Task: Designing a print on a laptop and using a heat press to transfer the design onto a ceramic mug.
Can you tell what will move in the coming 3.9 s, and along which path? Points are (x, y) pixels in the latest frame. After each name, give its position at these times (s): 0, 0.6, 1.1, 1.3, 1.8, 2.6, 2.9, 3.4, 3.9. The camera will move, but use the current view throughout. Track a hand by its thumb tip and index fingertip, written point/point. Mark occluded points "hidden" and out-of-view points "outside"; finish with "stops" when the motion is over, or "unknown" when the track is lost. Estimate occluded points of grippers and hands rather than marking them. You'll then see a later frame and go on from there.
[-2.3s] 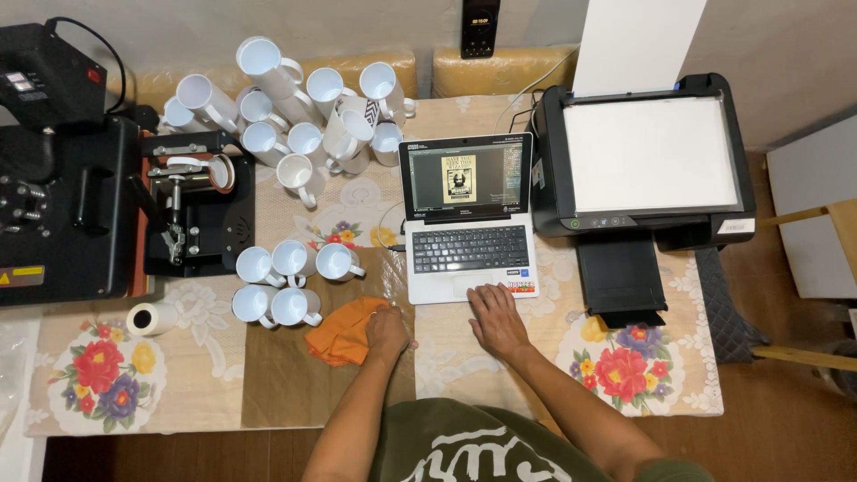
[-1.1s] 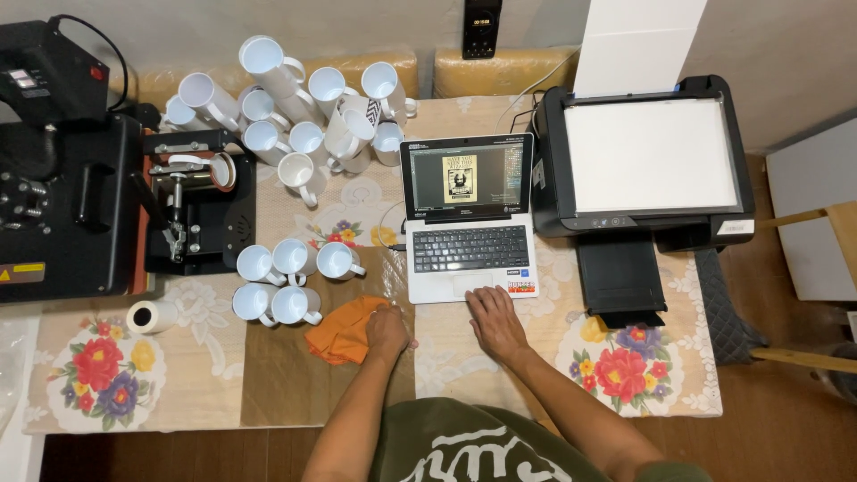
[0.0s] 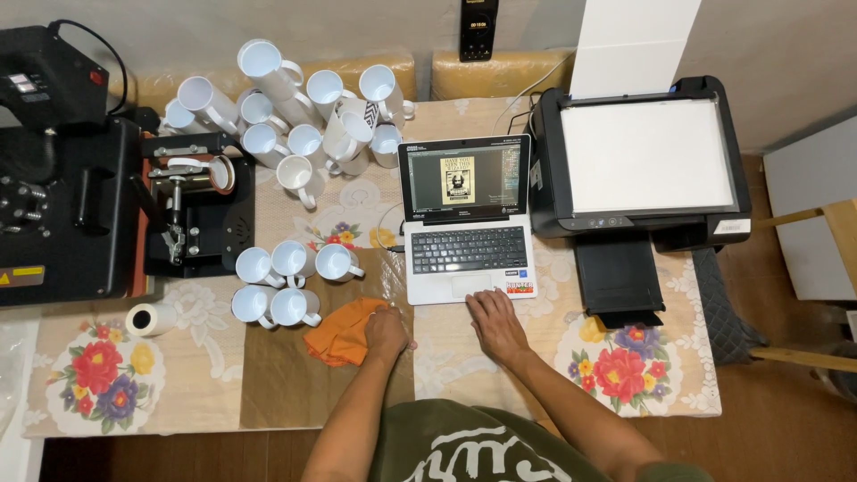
orange cloth: (344, 332) (344, 332) (344, 332) (344, 332) (344, 332) (344, 332) (344, 332) (344, 332) (362, 328)
left hand: (403, 335)/(401, 323) (400, 334)/(399, 322) (398, 327)/(399, 323) (399, 327)/(400, 323) (402, 334)/(399, 322) (411, 345)/(401, 325) (409, 367)/(402, 364) (387, 383)/(381, 386) (332, 396)/(327, 401)
right hand: (472, 321)/(465, 297) (472, 321)/(464, 298) (473, 321)/(464, 298) (474, 320)/(464, 298) (474, 320)/(464, 300) (481, 343)/(487, 345) (489, 360)/(493, 365) (464, 366)/(469, 370) (378, 329)/(404, 297)

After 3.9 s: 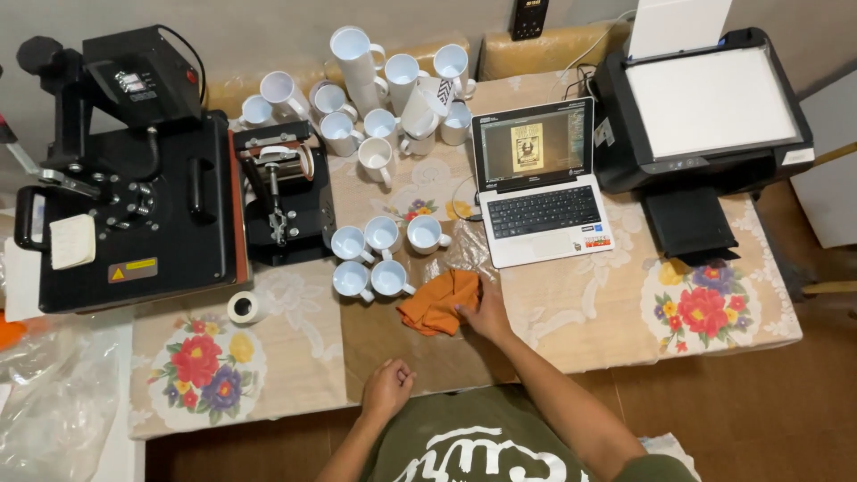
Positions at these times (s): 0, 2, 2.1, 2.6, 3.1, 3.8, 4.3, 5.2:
orange cloth: (441, 303) (533, 348) stops
left hand: (413, 372)/(407, 377) (357, 449)/(364, 453) (370, 417)/(365, 435) (450, 321)/(444, 328) (451, 317)/(446, 326) (451, 318)/(446, 329) (450, 318)/(447, 328) (463, 302)/(456, 300)
right hand: (455, 304)/(475, 274) (520, 278)/(532, 255) (520, 277)/(523, 259) (519, 276)/(517, 261) (520, 278)/(517, 259) (521, 278)/(525, 255) stops

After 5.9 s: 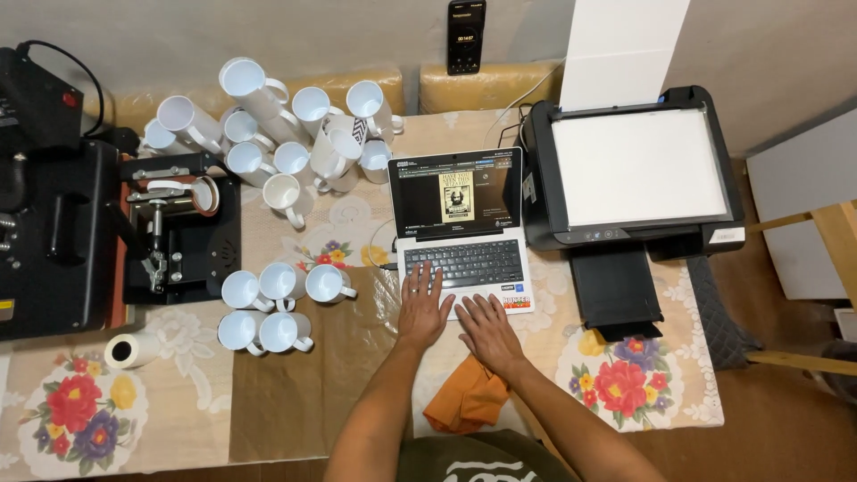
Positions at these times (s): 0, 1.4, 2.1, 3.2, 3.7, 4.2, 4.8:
left hand: (454, 296)/(441, 272) (454, 304)/(434, 284) (459, 284)/(429, 270) (457, 291)/(429, 274) (457, 286)/(430, 271) (451, 294)/(426, 278) (452, 303)/(428, 284)

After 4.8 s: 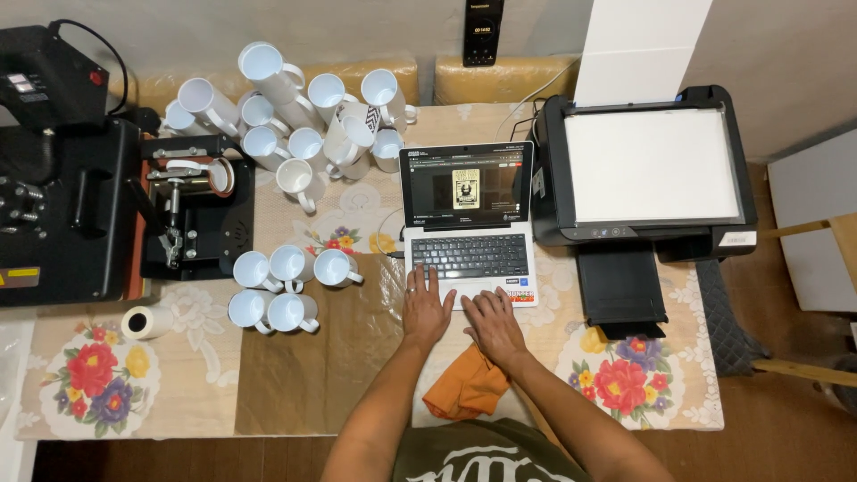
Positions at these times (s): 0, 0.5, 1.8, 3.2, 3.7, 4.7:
left hand: (455, 291)/(433, 271) (455, 292)/(433, 273) (452, 290)/(431, 272) (450, 289)/(429, 272) (452, 265)/(431, 248) (449, 269)/(427, 252)

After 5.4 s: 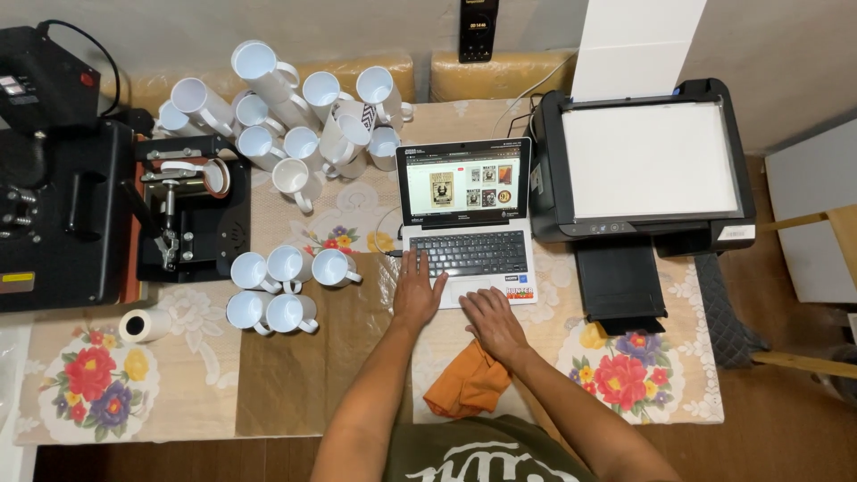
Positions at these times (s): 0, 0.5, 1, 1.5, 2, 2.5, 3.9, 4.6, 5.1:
left hand: (446, 273)/(424, 255) (444, 295)/(424, 272) (446, 302)/(424, 279) (445, 305)/(424, 282) (444, 305)/(423, 282) stops

